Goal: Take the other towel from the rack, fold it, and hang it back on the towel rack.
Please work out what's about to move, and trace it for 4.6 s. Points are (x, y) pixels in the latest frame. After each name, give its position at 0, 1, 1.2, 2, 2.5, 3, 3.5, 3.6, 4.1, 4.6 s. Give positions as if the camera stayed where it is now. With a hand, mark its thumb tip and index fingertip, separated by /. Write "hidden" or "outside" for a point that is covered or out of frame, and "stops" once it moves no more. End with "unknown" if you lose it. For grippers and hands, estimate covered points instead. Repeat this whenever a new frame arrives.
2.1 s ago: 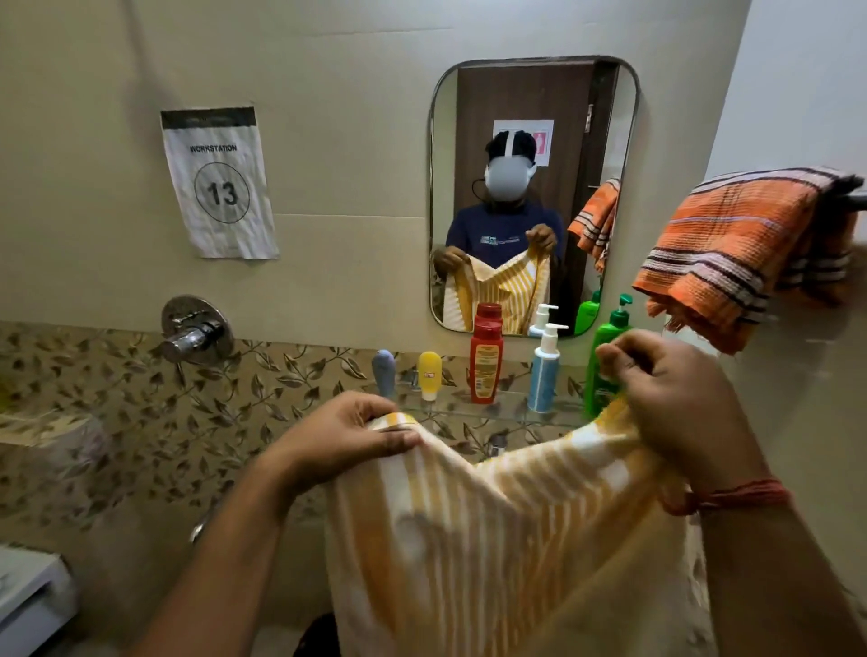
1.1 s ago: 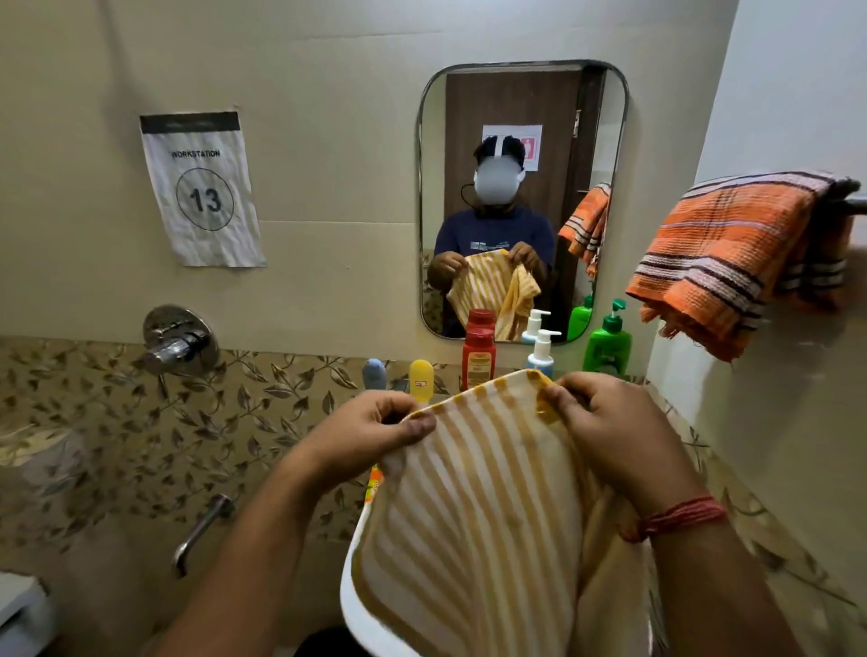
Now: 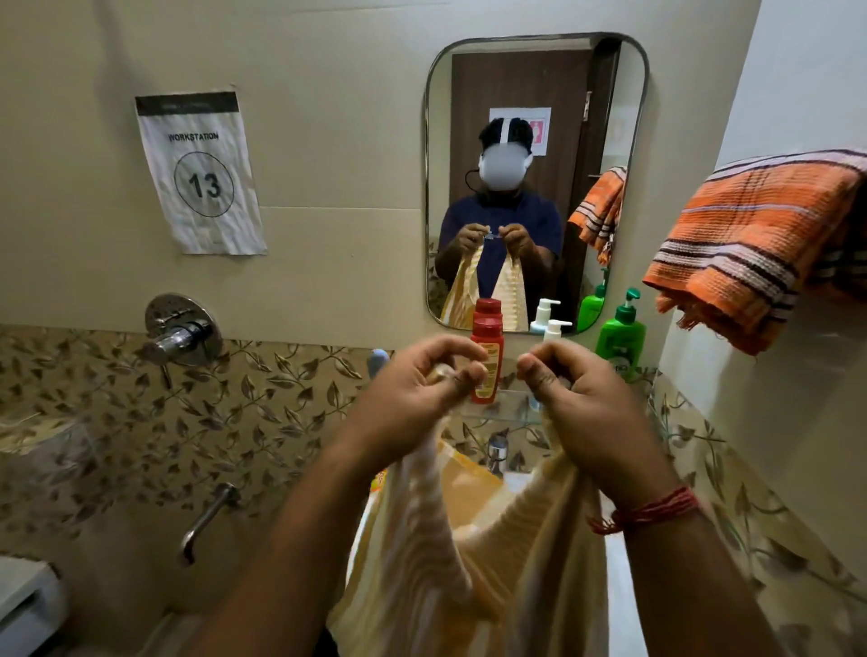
yellow and white striped towel: (474, 562) (473, 499) (471, 505) (498, 511) (512, 522) (487, 495) (488, 499) (486, 502) (476, 536) (478, 548)
left hand: (483, 366)/(488, 356) (422, 341)/(417, 359) (427, 344)/(425, 359) (431, 376)/(422, 385) (403, 358)/(418, 367) (429, 373)/(441, 383) (392, 362)/(400, 369) (396, 361)/(405, 370) (485, 369)/(496, 398) (471, 398)/(482, 395)
right hand: (519, 355)/(518, 377) (526, 392)/(543, 398) (509, 415)/(510, 413) (536, 391)/(545, 412) (527, 387)/(542, 404) (530, 396)/(544, 414) (555, 416)/(534, 397) (566, 410)/(539, 398) (496, 396)/(503, 398) (469, 428)/(457, 396)

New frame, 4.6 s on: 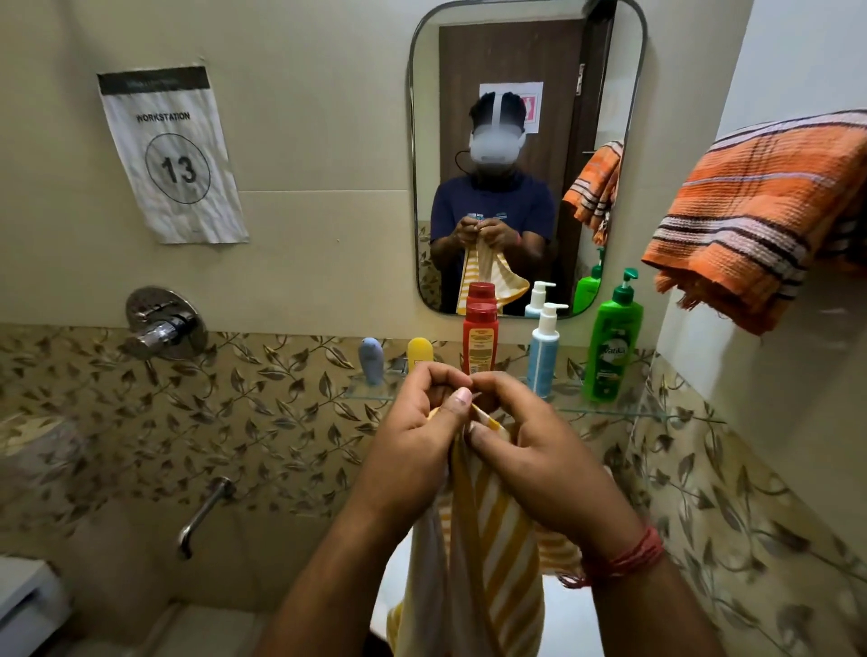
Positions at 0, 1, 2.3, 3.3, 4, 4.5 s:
yellow and white striped towel: (474, 549) (473, 544) (413, 574) (400, 541) (400, 558) (390, 604)
left hand: (463, 389)/(475, 386) (463, 405)/(463, 391) (404, 391)/(414, 382) (344, 357)/(346, 344) (292, 359)/(292, 345) (232, 392)/(232, 371)
right hand: (462, 422)/(448, 389) (464, 400)/(475, 409) (416, 495)/(401, 516) (445, 507)/(453, 523) (476, 523)/(464, 540) (459, 583)/(474, 608)

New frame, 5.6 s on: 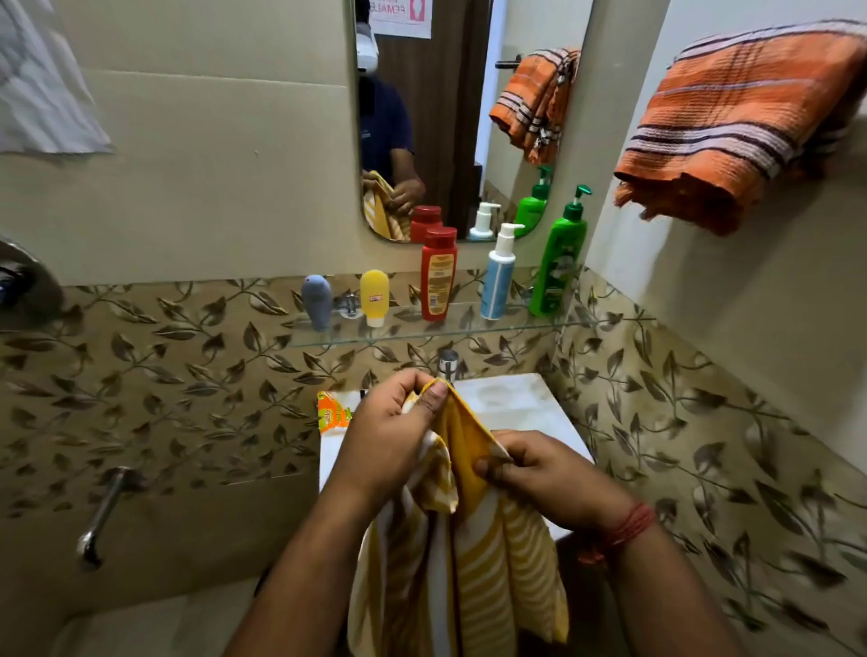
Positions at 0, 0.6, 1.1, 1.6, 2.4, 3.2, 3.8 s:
yellow and white striped towel: (454, 542) (428, 531) (444, 540) (443, 524) (458, 489) (549, 503) (549, 511)
left hand: (441, 382)/(439, 406) (334, 322)/(373, 351) (316, 339)/(395, 346) (275, 366)/(321, 377) (259, 349)/(280, 340) (427, 286)/(442, 296) (530, 362)/(514, 346)
right hand: (471, 458)/(475, 475) (487, 479)/(498, 503) (515, 490)/(511, 501) (533, 439)/(544, 461) (572, 379)/(573, 372) (513, 358)/(497, 340) (519, 371)/(533, 374)

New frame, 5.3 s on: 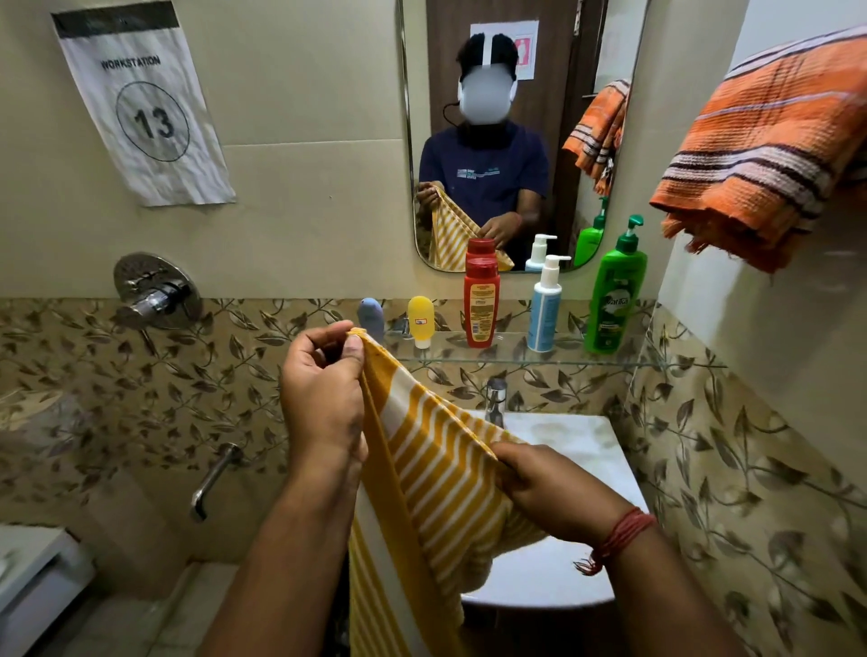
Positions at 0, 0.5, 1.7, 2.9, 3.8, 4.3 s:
yellow and white striped towel: (427, 494) (411, 491) (471, 494) (451, 521) (475, 491) (497, 479)
left hand: (349, 339)/(346, 324) (270, 346)/(258, 328) (298, 346)/(290, 331) (456, 370)/(447, 344) (401, 340)/(404, 314) (398, 310)/(400, 283)
right hand: (499, 476)/(474, 470) (533, 458)/(545, 462) (640, 368)/(632, 353) (463, 367)/(473, 369) (540, 389)/(551, 395) (578, 347)/(581, 348)

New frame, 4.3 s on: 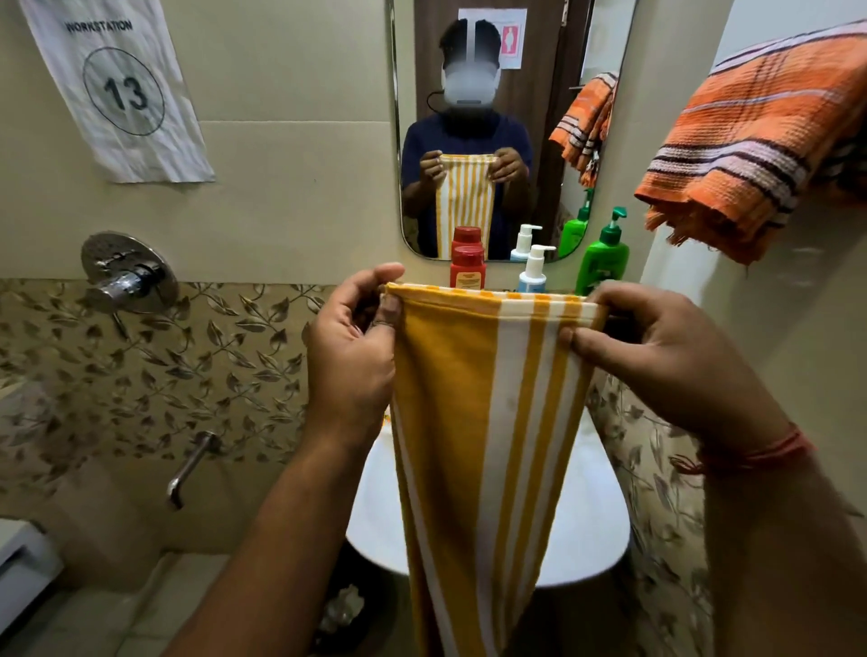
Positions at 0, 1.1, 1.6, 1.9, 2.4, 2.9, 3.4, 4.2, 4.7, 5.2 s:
yellow and white striped towel: (485, 461) (502, 488) (527, 462) (503, 473) (508, 475) (507, 438) (558, 371) outside outside outside
left hand: (387, 293)/(390, 266) (488, 429)/(477, 415) (443, 344)/(457, 336) (453, 359)/(456, 348) (463, 387)/(432, 321) (448, 312)/(454, 307) (547, 194)/(543, 167) outside outside outside
right hand: (566, 331)/(569, 333) (542, 416)/(531, 393) (588, 373)/(565, 339) (577, 377)/(555, 344) (558, 411)/(582, 335) (609, 344)/(616, 314) (690, 246)/(735, 140) outside outside outside

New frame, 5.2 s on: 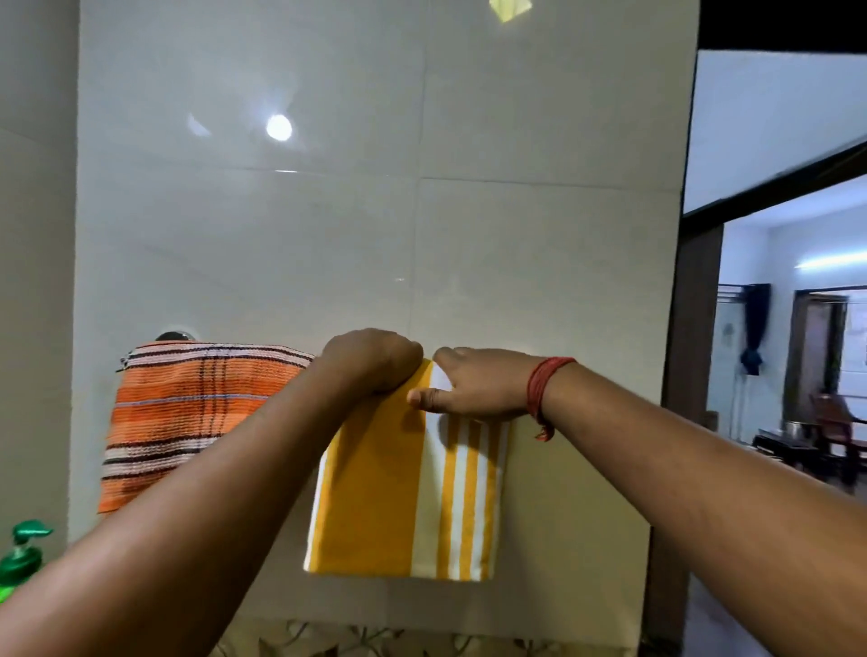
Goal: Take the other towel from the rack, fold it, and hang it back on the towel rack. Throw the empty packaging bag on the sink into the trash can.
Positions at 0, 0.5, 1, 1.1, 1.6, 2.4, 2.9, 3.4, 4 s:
yellow and white striped towel: (406, 481) (404, 482) (410, 462) (410, 459) (429, 441) (429, 441) hidden hidden hidden
left hand: (409, 352)/(400, 368) (421, 334)/(398, 375) (412, 348)/(393, 370) (395, 381)/(378, 361) (366, 616)/(338, 550) outside unknown
right hand: (405, 393)/(436, 371) (410, 409)/(426, 354) (429, 398)/(447, 355) (460, 402)/(478, 358) (407, 618)/(432, 569) outside outside outside unknown

